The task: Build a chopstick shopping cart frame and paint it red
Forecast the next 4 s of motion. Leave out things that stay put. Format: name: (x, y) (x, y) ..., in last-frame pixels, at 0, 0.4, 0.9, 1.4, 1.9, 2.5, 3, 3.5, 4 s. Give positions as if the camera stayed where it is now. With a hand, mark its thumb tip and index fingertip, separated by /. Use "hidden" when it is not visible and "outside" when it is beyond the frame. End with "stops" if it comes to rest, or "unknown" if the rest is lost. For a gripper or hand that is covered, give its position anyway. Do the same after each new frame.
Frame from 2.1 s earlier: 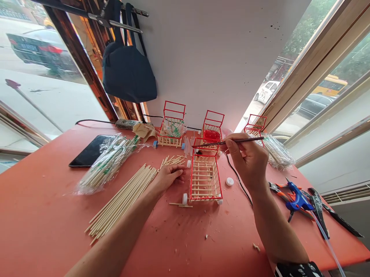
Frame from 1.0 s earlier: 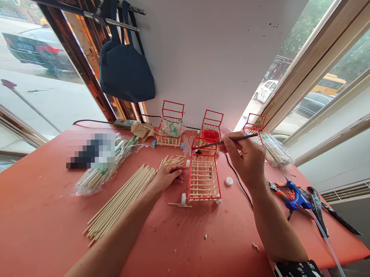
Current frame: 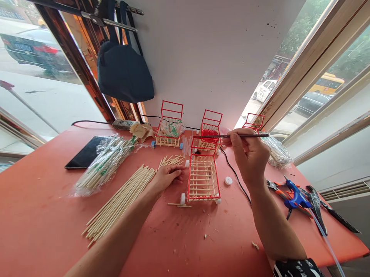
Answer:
thin dark paintbrush: (231, 136) (267, 125) (245, 132) (233, 129) (216, 121) (213, 119) stops
left hand: (184, 171)/(186, 168) (184, 171)/(186, 169) (185, 172)/(186, 169) (185, 172)/(186, 169) (184, 172)/(186, 169) (183, 172)/(186, 168) (183, 172)/(186, 168) (183, 165)/(182, 162) (167, 146)/(161, 161)
right hand: (235, 134)/(230, 137) (272, 119)/(266, 124) (253, 125)/(247, 132) (235, 119)/(233, 127) (215, 120)/(216, 126) (211, 122)/(212, 126) (219, 121)/(218, 126) (259, 129)/(260, 148) (264, 159)/(262, 171)

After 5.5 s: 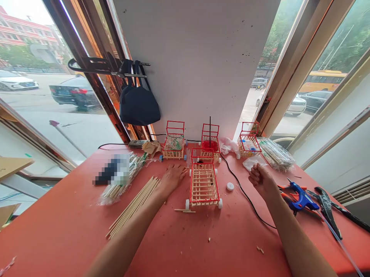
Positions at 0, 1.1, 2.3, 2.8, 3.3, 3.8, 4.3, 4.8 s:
empty red-trimmed chopstick cart: (203, 183) (203, 183) (203, 184) (206, 182) (208, 182) (210, 182) (216, 178) (219, 174)
left hand: (184, 173)/(187, 171) (192, 189)/(190, 185) (195, 191)/(192, 184) (195, 187)/(194, 182) (195, 188)/(194, 180) (198, 189)/(198, 185) (204, 186)/(202, 183) (207, 183)/(206, 178)
right hand: (255, 164)/(256, 170) (225, 184)/(222, 185) (217, 190)/(212, 185) (217, 187)/(214, 185) (219, 186)/(215, 185) (219, 188)/(216, 185) (226, 182)/(221, 178) (242, 174)/(237, 168)

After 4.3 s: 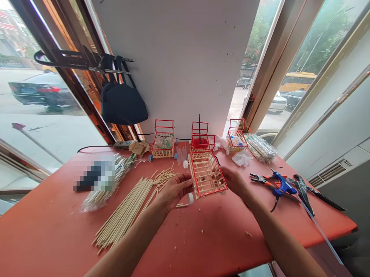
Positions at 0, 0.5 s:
right hand: (216, 176)/(211, 172) (230, 167)/(226, 162)

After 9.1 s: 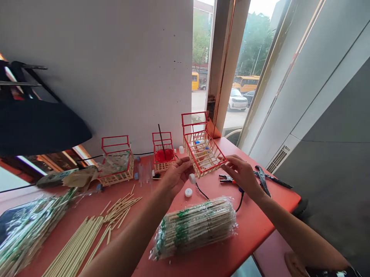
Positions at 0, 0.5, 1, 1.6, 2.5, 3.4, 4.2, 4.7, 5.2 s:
empty red-trimmed chopstick cart: (203, 150) (229, 133) (233, 137) (229, 138) hidden (222, 135) stops
left hand: (195, 162)/(189, 159) (223, 140)/(220, 139) (227, 150)/(226, 147) (201, 164)/(202, 162) (188, 175)/(191, 175) (171, 195)/(177, 197) (151, 198)/(156, 198) (97, 178)/(85, 167) (122, 163)/(120, 170)
right hand: (222, 164)/(219, 161) (242, 141)/(241, 143) (245, 145)/(243, 145) (236, 142)/(238, 141) unknown

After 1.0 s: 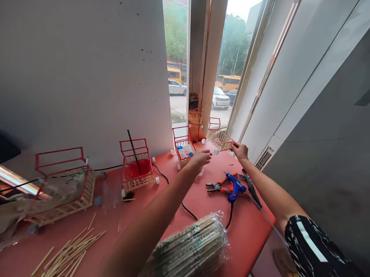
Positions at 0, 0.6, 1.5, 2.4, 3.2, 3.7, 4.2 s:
empty red-trimmed chopstick cart: (219, 138) (215, 140) hidden (207, 138) stops
left hand: (214, 155)/(212, 151) (184, 178)/(185, 173) (167, 195)/(173, 191) (142, 231)/(153, 225) (113, 240)/(124, 232) (19, 221)/outside (73, 187)/(69, 196)
right hand: (231, 146)/(229, 147) (222, 143)/(224, 142) unknown

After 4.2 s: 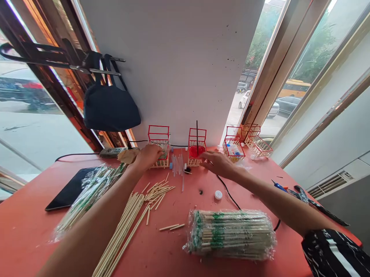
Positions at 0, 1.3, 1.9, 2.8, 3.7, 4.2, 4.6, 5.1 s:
blue-wheeled chopstick cart holding wrappers: (158, 152) (170, 138) (279, 139) (287, 154) (277, 154) (267, 148) (253, 144) (249, 143)
chopstick cart holding bottle caps: (234, 148) (234, 148) (234, 148) (234, 148) (233, 150) (228, 150) (225, 151) (224, 151)
left hand: (163, 153)/(160, 158) (161, 136)/(158, 133) (223, 152)/(220, 150) unknown
right hand: (201, 163)/(198, 160) (185, 144)/(181, 147) (302, 147)/(297, 147) (309, 164)/(303, 164) (295, 162)/(290, 163) (282, 154)/(278, 154) (265, 148)/(262, 150) (265, 147)/(262, 148)

